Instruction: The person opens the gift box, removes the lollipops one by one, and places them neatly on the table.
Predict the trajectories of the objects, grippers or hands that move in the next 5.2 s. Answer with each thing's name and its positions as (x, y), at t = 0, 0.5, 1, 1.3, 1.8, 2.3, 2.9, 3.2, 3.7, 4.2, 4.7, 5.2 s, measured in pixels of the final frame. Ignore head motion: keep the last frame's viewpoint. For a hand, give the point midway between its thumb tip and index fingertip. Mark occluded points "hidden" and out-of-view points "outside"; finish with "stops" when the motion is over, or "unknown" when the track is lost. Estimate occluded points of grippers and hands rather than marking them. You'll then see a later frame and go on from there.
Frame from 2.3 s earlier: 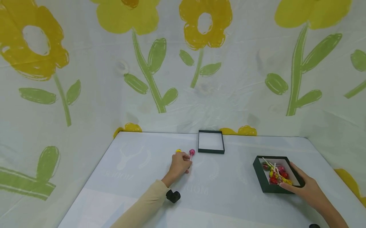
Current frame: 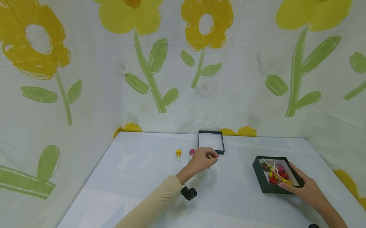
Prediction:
left hand: (217, 159) (236, 161) (253, 161) (263, 162) (277, 171) (275, 175) (276, 178) (276, 176) (274, 180) (277, 185) (276, 179) (261, 169)

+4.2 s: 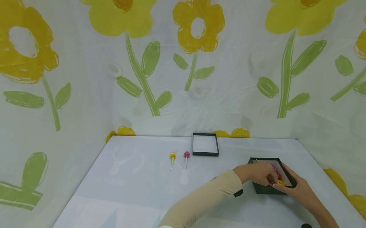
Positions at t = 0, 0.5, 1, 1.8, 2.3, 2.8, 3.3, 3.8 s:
red lollipop: hidden hidden (260, 168) (256, 163) (244, 161) (233, 159) (221, 158) (211, 156)
left hand: (270, 186) (270, 179) (255, 170) (252, 171) (242, 169) (232, 168) (221, 166) (211, 164)

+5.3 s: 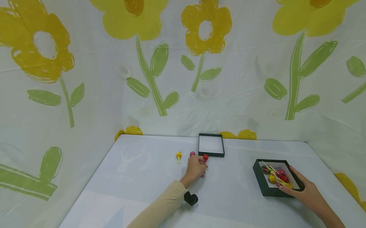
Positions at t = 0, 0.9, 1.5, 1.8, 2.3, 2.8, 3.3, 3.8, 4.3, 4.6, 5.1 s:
left hand: (206, 165) (207, 165) (205, 161) (205, 159) (218, 161) (237, 162) (253, 165) (267, 170) (278, 175) (280, 180) (277, 184)

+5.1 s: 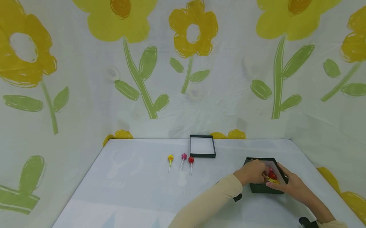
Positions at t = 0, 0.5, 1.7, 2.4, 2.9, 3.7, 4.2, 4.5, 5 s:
red lollipop: hidden hidden (275, 165) (266, 157) (254, 158) (234, 156) (225, 156) (220, 155) (214, 155)
left hand: (265, 181) (266, 182) (266, 168) (264, 167) (252, 167) (233, 165) (224, 165) (220, 164) (215, 163)

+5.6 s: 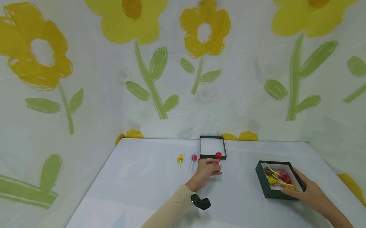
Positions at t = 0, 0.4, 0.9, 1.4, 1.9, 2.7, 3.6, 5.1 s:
red lollipop: (218, 156) (214, 158) (212, 159) (212, 161) stops
left hand: (219, 164) (215, 166) (214, 167) (212, 168) (214, 170) (217, 170) (242, 170) (286, 179)

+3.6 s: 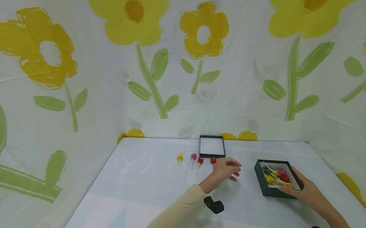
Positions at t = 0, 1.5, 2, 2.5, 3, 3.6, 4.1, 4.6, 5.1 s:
yellow lollipop: hidden hidden hidden hidden hidden hidden hidden (273, 167) (263, 170)
left hand: (240, 167) (284, 177) (292, 186) (290, 184) (285, 184) (277, 182) (277, 180) (276, 168) (270, 165)

